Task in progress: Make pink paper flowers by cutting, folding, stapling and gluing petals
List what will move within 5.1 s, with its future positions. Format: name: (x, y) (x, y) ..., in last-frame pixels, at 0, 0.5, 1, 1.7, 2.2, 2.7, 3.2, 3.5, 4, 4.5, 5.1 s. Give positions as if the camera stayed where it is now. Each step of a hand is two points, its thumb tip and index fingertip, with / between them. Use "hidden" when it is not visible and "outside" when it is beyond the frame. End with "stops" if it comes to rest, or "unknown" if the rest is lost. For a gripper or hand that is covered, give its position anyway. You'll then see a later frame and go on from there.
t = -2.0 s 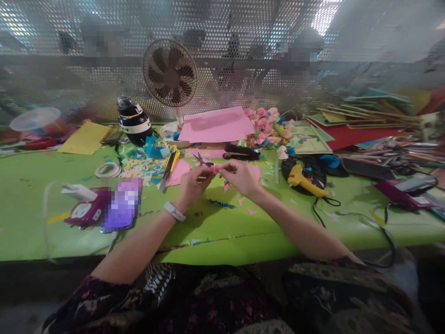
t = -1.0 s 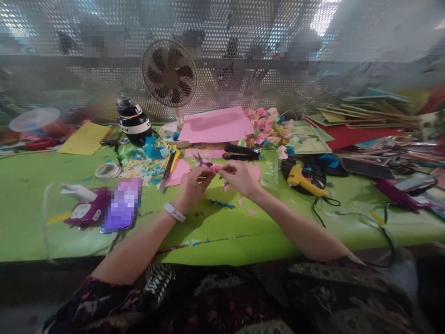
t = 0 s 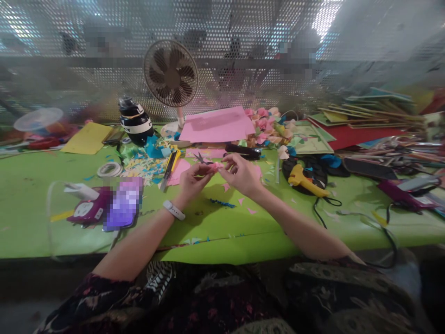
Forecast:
right hand: (219, 169)/(222, 164) (216, 171)/(218, 172) (218, 170)/(219, 173) (218, 171)/(214, 164) (219, 170)/(213, 168) (219, 169)/(214, 166) (218, 170)/(213, 168) (218, 170)/(214, 168) (219, 169)/(215, 168) (218, 169)/(214, 167) (222, 165)/(222, 162)

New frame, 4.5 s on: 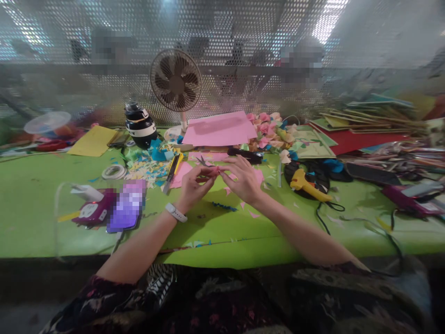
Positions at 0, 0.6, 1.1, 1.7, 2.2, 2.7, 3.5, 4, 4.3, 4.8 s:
pink paper flower: (216, 171) (217, 167) (221, 170) (218, 171) (217, 171) (216, 170) (215, 168) (216, 171) (210, 187) (209, 192)
left hand: (218, 176)/(213, 173) (214, 175)/(213, 173) (215, 182)/(217, 178) (212, 172)/(210, 174) (212, 171)/(209, 176) (212, 170)/(208, 176) (210, 168)/(206, 176) (212, 173)/(209, 177) (209, 167)/(209, 163) (212, 172)/(214, 171)
right hand: (221, 173)/(217, 171) (225, 168)/(224, 166) (224, 168)/(225, 164) (224, 169)/(223, 165) (224, 170)/(222, 168) (223, 171)/(223, 172) (231, 157)/(230, 162) (223, 170)/(227, 149) (220, 183)/(213, 166) (218, 187)/(210, 170)

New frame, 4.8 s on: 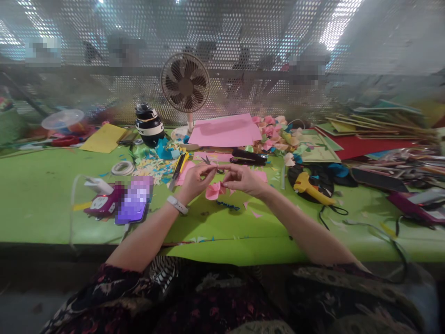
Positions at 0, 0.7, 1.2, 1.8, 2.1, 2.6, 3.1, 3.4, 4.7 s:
pink paper flower: (213, 190) (214, 193) (214, 194) (212, 197) (215, 191) (251, 144) (374, 42) hidden hidden
thin wooden stick: (220, 167) (218, 167) (217, 168) (216, 172) (215, 175) (214, 178) (215, 184) (216, 182) (226, 193)
left hand: (217, 171)/(220, 170) (212, 168)/(214, 165) (215, 173)/(217, 170) (211, 171)/(212, 173) (211, 170)/(208, 175) (219, 177)/(207, 187) (220, 182)/(209, 191) (222, 180)/(210, 190) (231, 191)/(223, 197)
right hand: (223, 186)/(215, 169) (223, 188)/(215, 167) (222, 189)/(213, 170) (220, 192)/(212, 168) (223, 188)/(215, 166) (259, 146)/(259, 140) (393, 47)/(397, 41) (277, 119)/(276, 112) unknown

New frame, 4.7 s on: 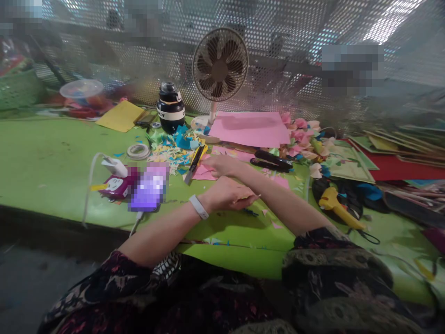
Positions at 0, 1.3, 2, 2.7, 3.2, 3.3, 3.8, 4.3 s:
small pink paper square: (204, 169) (204, 169) (204, 169) (204, 169) (204, 169) (205, 170) (227, 151) (251, 182)
thin wooden stick: (249, 198) hidden hidden (259, 210) (257, 206) (257, 205) hidden hidden
left hand: (257, 197)/(243, 201) (277, 235)/(270, 234) (272, 226)/(264, 226) (261, 211)/(249, 212) (259, 206)/(248, 209) (258, 206)/(248, 208) (237, 158)/(244, 179) (245, 175)/(243, 176)

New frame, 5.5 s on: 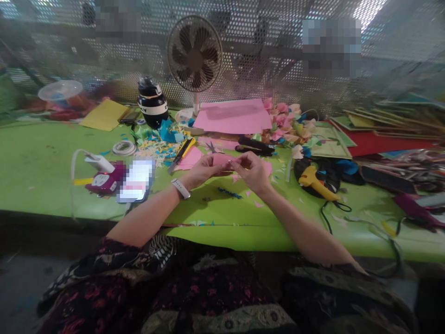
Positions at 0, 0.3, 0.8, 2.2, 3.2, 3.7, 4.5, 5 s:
small pink paper square: (223, 161) (223, 161) (226, 162) (227, 160) (231, 159) (228, 152) (231, 156) (230, 158)
right hand: (228, 163)/(236, 164) (231, 159)/(240, 158) (232, 158)/(237, 164) (230, 161)/(235, 168) (228, 164)/(230, 168) (238, 153)/(241, 161) (230, 165)/(234, 167) (227, 163)/(236, 170)

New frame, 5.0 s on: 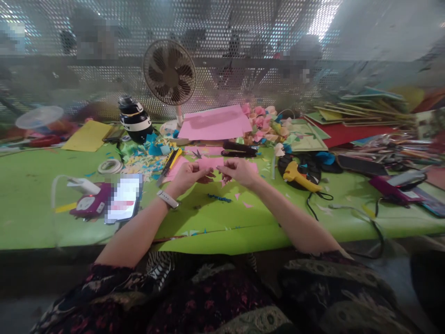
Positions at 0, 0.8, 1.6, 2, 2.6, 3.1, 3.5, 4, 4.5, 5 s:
left hand: (215, 170)/(211, 173) (207, 160)/(205, 166) (217, 172)/(214, 172) (218, 177)/(219, 175) (221, 177)/(219, 178) (220, 177)/(218, 178) (219, 178)/(214, 179) (215, 174)/(213, 176) (214, 167)/(210, 172) (213, 169)/(207, 169)
right hand: (211, 170)/(222, 175) (221, 165)/(219, 157) (215, 170)/(216, 171) (215, 167)/(219, 169) (213, 168)/(218, 171) (213, 168)/(219, 170) (216, 165)/(224, 174) (215, 165)/(224, 176) (213, 167)/(222, 179) (213, 168)/(220, 177)

